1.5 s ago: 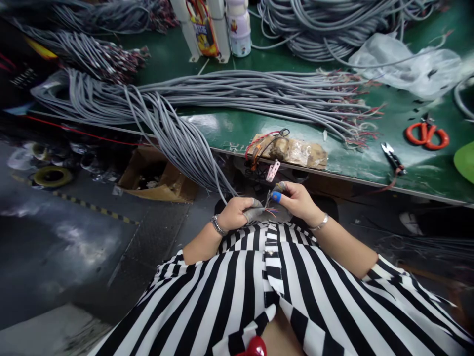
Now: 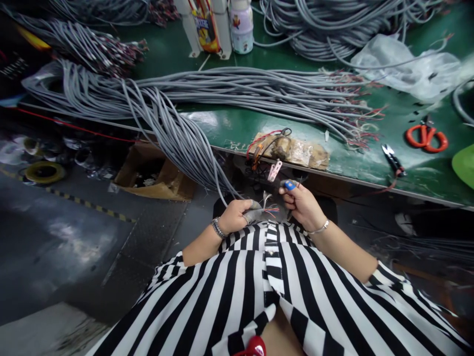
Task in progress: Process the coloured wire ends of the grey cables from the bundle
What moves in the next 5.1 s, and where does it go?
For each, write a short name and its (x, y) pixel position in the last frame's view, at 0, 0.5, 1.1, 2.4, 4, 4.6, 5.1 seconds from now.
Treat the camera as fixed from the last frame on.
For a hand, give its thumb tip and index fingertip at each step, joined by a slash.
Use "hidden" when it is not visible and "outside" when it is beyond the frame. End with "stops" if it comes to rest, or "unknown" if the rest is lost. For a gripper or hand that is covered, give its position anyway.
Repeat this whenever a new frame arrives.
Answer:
grey cable with coloured wire ends: (259, 210) (258, 208) (249, 213) (262, 190) (264, 189) (242, 198) (244, 210)
left hand: (260, 215)/(262, 212) (260, 211)/(259, 211) (250, 218)/(251, 222) (271, 189)/(266, 194) (271, 193)/(266, 196) (242, 196)/(245, 191) (217, 119)/(218, 107)
right hand: (284, 183)/(285, 186) (262, 213)/(271, 209) (258, 214)/(261, 217) (285, 157)/(275, 175) (282, 160)/(272, 175) (357, 142)/(343, 147) (343, 142)/(337, 149)

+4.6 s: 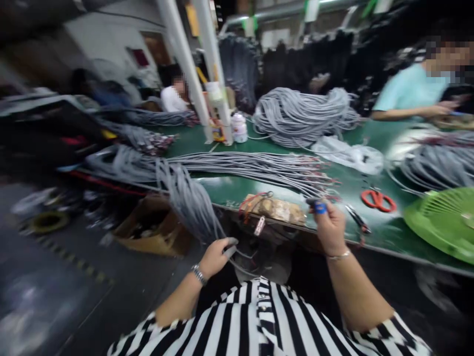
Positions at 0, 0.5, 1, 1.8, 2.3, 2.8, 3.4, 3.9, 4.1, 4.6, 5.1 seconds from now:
grey cable with coloured wire ends: (236, 253) (236, 266) (236, 266) hidden hidden hidden hidden hidden hidden hidden hidden
pair of grey cables with coloured wire ends: hidden hidden hidden (204, 166) (254, 184) (254, 175) (275, 192) (251, 191) (267, 173) (199, 197) (230, 251)
left hand: (234, 250)/(238, 245) (218, 185)/(220, 177) (208, 168)/(209, 163) (208, 170)/(208, 164) (253, 190)/(254, 186) (255, 178)/(253, 175) (294, 192)/(287, 204) (262, 188)/(264, 203) (278, 160)/(278, 169) (205, 194)/(213, 179) (246, 256)/(247, 254)

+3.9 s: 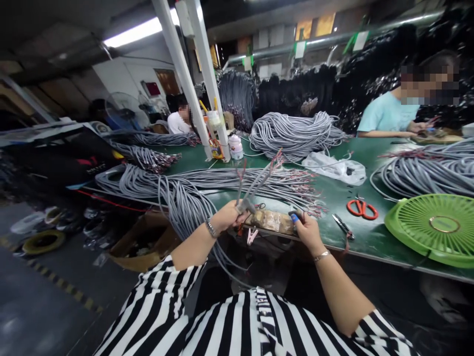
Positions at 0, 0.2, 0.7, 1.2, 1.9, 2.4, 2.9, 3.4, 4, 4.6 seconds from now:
pair of grey cables with coloured wire ends: (241, 203) (258, 187) (193, 206) (222, 260) (231, 263) (235, 263) (231, 253) (237, 260) (236, 258) (228, 264)
left hand: (250, 200)/(254, 213) (266, 175)/(267, 183) (198, 204)/(206, 192) (237, 264)/(239, 263) (239, 269)/(234, 276) (241, 268)/(240, 272) (232, 252)/(237, 259) (240, 262)/(240, 264) (236, 256)/(239, 263) (228, 267)/(231, 277)
right hand: (293, 216)/(291, 219) (294, 215)/(292, 220) (293, 216)/(290, 217) (292, 218)/(291, 216) (236, 266)/(238, 251) (246, 256)/(247, 248) (252, 251)/(252, 244) (246, 260)/(249, 255) (247, 262)/(250, 253) (232, 264)/(234, 248)

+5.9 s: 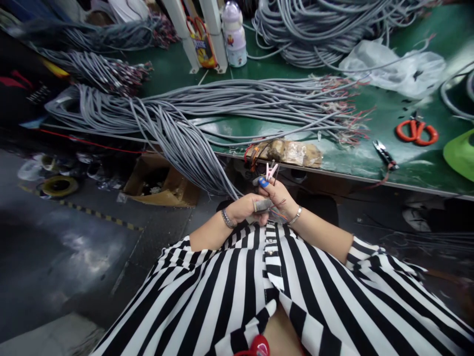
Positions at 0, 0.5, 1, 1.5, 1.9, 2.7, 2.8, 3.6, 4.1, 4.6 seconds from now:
pair of grey cables with coloured wire ends: (263, 204) (251, 190) (257, 194) (255, 190) (255, 193) (249, 195) (248, 196) (227, 200) (235, 218) (249, 214)
left hand: (275, 203)/(266, 220) (258, 184)/(258, 186) (263, 197)/(259, 207) (260, 191)/(260, 197) (259, 194)/(260, 192) (253, 197)/(254, 196) (253, 197)/(253, 197) (224, 202)/(231, 205) (231, 223)/(236, 223) (247, 218)/(248, 216)
right hand: (257, 179)/(262, 185) (256, 199)/(265, 194) (265, 191)/(268, 192) (266, 190)/(269, 192) (262, 190)/(266, 195) (253, 196)/(257, 193) (254, 193)/(256, 198) (255, 210)/(247, 201) (260, 210)/(253, 213) (268, 207)/(276, 216)

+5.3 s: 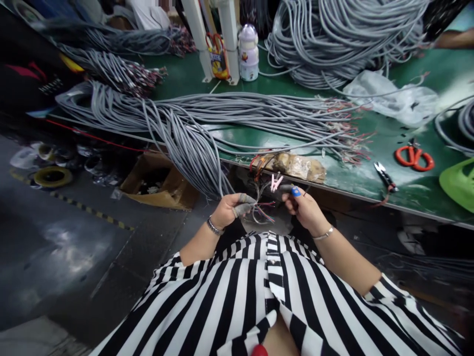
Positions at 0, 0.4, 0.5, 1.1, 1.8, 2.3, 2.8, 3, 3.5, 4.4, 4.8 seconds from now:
pair of grey cables with coloured wire ends: (253, 204) (263, 190) (264, 190) (265, 196) (259, 209) (264, 196) (266, 195) (266, 195) (258, 213) stops
left hand: (251, 207)/(253, 204) (267, 191)/(266, 189) (269, 192)/(267, 190) (272, 199)/(269, 200) (260, 213)/(262, 209) (268, 196)/(268, 194) (272, 196)/(269, 196) (272, 196)/(269, 197) (259, 216)/(259, 216) (255, 214)/(259, 211) (250, 213)/(257, 208)
right hand: (294, 186)/(288, 195) (284, 172)/(275, 187) (286, 170)/(276, 187) (285, 169)/(274, 183) (282, 175)/(272, 188) (280, 172)/(276, 188) (278, 172)/(272, 185) (281, 173)/(272, 187) (286, 181)/(276, 191) (276, 214)/(274, 204) (272, 214)/(271, 217)

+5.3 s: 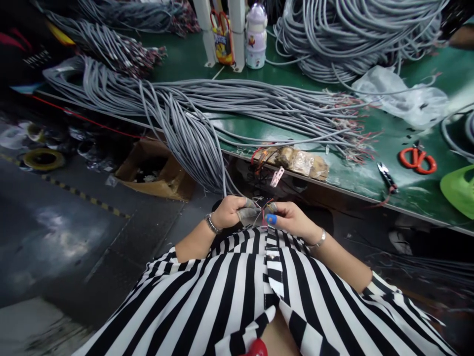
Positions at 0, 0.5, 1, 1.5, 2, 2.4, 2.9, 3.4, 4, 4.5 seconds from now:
pair of grey cables with coloured wire ends: (257, 210) (252, 214) (255, 196) (263, 189) (266, 190) (258, 220) (260, 201) (267, 191) (267, 192) (256, 218)
left hand: (255, 214)/(256, 212) (254, 219)/(252, 218) (255, 199)/(255, 199) (267, 191)/(265, 193) (270, 194)/(265, 196) (260, 223)/(259, 221) (260, 206)/(260, 204) (270, 195)/(269, 193) (270, 195)/(267, 197) (257, 220)/(257, 219)
right hand: (267, 215)/(266, 220) (257, 215)/(265, 215) (293, 172)/(283, 186) (283, 165)/(279, 180) (286, 166)/(277, 180) (293, 168)/(284, 185) (281, 170)/(277, 183) (284, 167)/(277, 181) (284, 164)/(279, 180) (288, 172)/(278, 184)

